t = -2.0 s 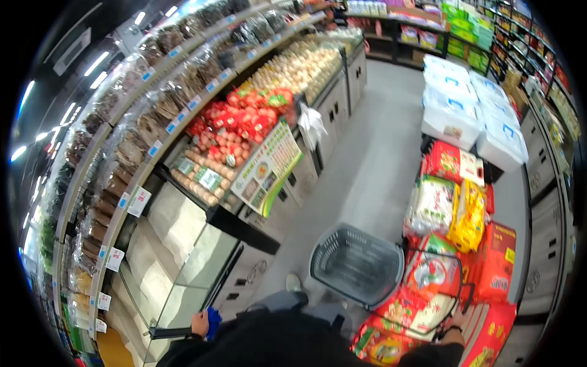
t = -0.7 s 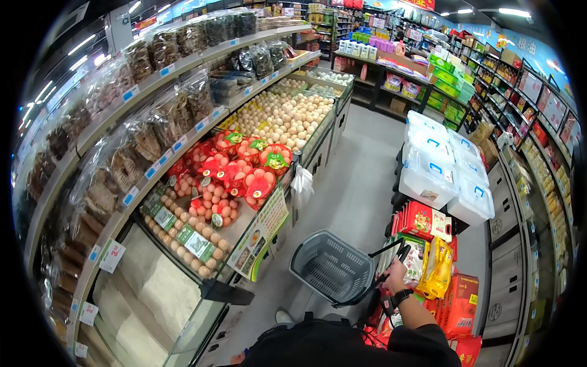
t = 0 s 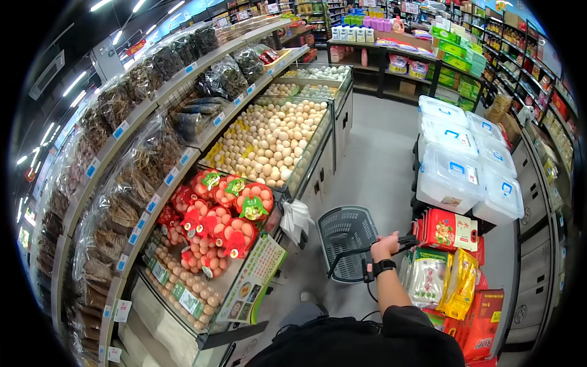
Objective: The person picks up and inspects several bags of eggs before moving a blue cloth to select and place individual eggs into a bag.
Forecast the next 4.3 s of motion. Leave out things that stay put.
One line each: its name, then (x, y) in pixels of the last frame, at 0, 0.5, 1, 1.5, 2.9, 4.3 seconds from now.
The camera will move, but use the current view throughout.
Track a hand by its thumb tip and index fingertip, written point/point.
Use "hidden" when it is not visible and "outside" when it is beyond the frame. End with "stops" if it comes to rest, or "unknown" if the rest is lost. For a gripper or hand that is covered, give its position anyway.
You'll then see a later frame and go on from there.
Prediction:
grey wheeled shopping basket: (349, 243) (340, 193) (340, 170) (345, 171) (354, 153) (322, 152)
blue cloth: hidden (268, 322) (309, 305) (333, 290) (279, 226) (280, 165)
left hand: (261, 340)/(262, 344) (260, 312)/(261, 315) (298, 297)/(302, 306) (321, 287)/(328, 295) (265, 220)/(269, 222) (197, 221)/(197, 221)
right hand: (398, 229)/(392, 233) (377, 184)/(369, 186) (362, 166)/(362, 176) (360, 181)/(366, 181) (353, 171)/(349, 167) (282, 169)/(274, 160)

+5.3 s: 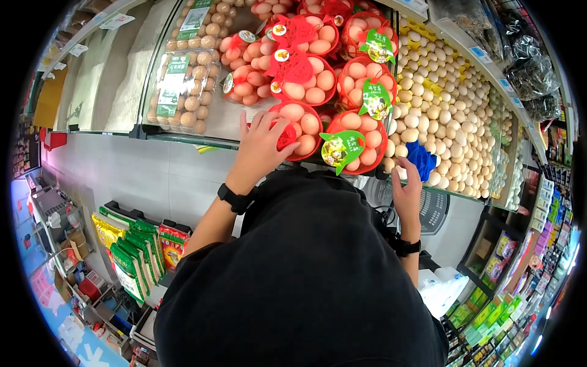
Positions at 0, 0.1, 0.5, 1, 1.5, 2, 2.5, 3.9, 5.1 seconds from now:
red egg basket with red tag: (293, 130) (295, 130) (294, 130) (292, 131) (288, 130) (284, 131) (283, 131) (286, 130) (393, 149)
left hand: (294, 140)/(287, 122) (294, 137)/(289, 122) (295, 135)/(283, 126) (274, 141)/(269, 133) (224, 150)/(221, 146) (226, 146)/(222, 141) unknown
right hand: (396, 168)/(401, 157) (392, 168)/(396, 158) (390, 176)/(394, 166) (320, 157)/(331, 155) (282, 129)/(298, 133) (283, 129)/(298, 134) (292, 125)/(289, 131) (292, 128)/(292, 132) (462, 166)/(444, 153)

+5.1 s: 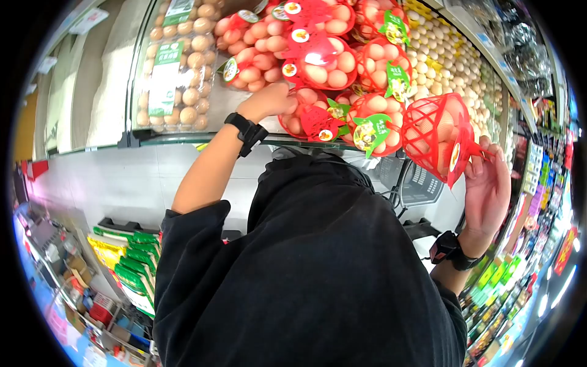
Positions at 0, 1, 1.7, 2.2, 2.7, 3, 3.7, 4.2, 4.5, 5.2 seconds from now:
red egg basket with red tag: (438, 136) (454, 169) (454, 163) (451, 164) (450, 166) (452, 170) (445, 168) (447, 170) (443, 172) (442, 166)
mesh bag of eggs: (251, 71) (259, 68) (257, 81) (251, 95) (251, 109) (244, 110) stops
mesh bag of eggs: (270, 36) (270, 36) (270, 36) (270, 36) (270, 36) (270, 36) (271, 44) (269, 52) (259, 65) (250, 65)
left hand: (296, 100)/(289, 92) (259, 79)/(259, 46) (256, 89)/(253, 61) (249, 105)/(244, 76) (248, 122)/(247, 94) (275, 46)/(264, 35) (280, 48)/(284, 20) (272, 47)/(282, 25) (267, 66)/(274, 39) (255, 62)/(256, 36)
right hand: (502, 156)/(490, 144) (488, 186)/(481, 178) (490, 177)/(484, 170) (486, 178)/(480, 169) (482, 179)/(476, 173) (484, 181)/(478, 177) (480, 179)/(475, 177) (482, 183)/(477, 180) (478, 184)/(472, 181) (477, 177)/(471, 173)

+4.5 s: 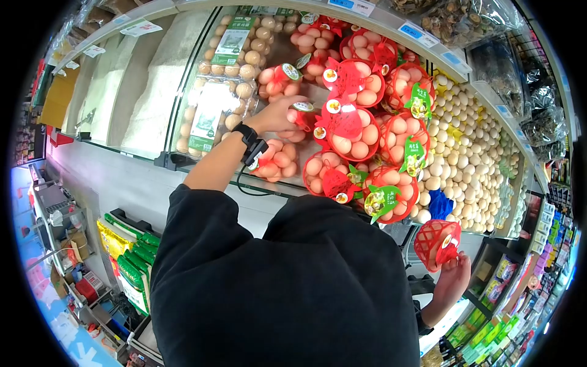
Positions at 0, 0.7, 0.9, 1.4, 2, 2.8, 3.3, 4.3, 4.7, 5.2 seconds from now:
red egg basket with red tag: (437, 244) (437, 240) (436, 240) (436, 238) (441, 257) (374, 229) (332, 196) (333, 186) stops
mesh bag of eggs: (293, 123) (286, 122) (282, 122) (282, 119) (277, 121) stops
left hand: (300, 127)/(310, 102) (290, 124)/(295, 97) (284, 126)/(290, 100) (292, 109)/(294, 95) (297, 79)/(294, 64) (285, 224)/(280, 215) (309, 186)/(310, 172) (326, 166)/(336, 155) (335, 164)/(343, 155) (333, 161)/(335, 161)
right hand: (468, 258)/(463, 255) (467, 253)/(462, 249) (466, 253)/(461, 249) (466, 252)/(462, 247) (475, 272)/(468, 267) (389, 218)/(396, 224) (338, 193)/(345, 199) (330, 193)/(342, 195) (337, 192)/(344, 193) (336, 192)/(341, 183)

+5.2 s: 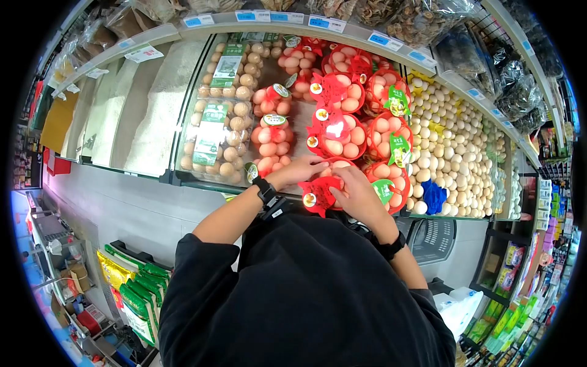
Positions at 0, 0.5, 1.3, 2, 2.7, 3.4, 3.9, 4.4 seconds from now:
red egg basket with red tag: (333, 183) (333, 175) (332, 173) (334, 173) (332, 174) (348, 176) (352, 177) (346, 176)
left hand: (327, 162)/(329, 163) (285, 85)/(282, 77) (304, 79)/(306, 73) (304, 74)/(304, 73) (295, 53)/(294, 43) (335, 38)/(324, 32) (351, 41)/(351, 43) (367, 46)/(365, 45)
right hand: (333, 183)/(337, 175) (336, 183)/(338, 180) (336, 184)/(337, 180) (336, 183)/(337, 180) (335, 182)/(337, 180) (344, 194)/(348, 187) stops

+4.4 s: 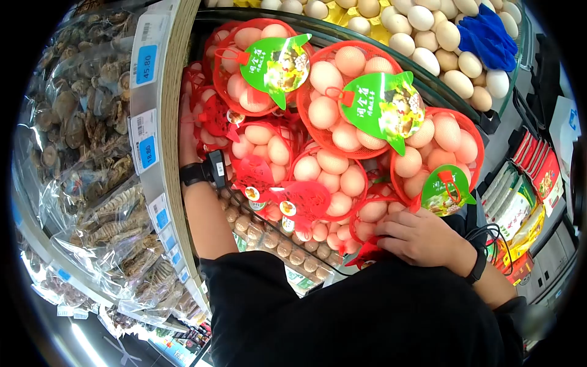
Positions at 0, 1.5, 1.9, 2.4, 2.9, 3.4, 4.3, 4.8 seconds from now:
red egg basket with red tag: (197, 83) (197, 84) (195, 81) (194, 83) (193, 85) (201, 63) (208, 54) (202, 58)
left hand: (182, 93)/(184, 86) (178, 112)/(166, 104) (177, 111)/(164, 101) (179, 115)/(166, 103) (176, 111)/(167, 104) (176, 103)/(165, 102) (182, 88)/(166, 89) (176, 103)/(169, 109)

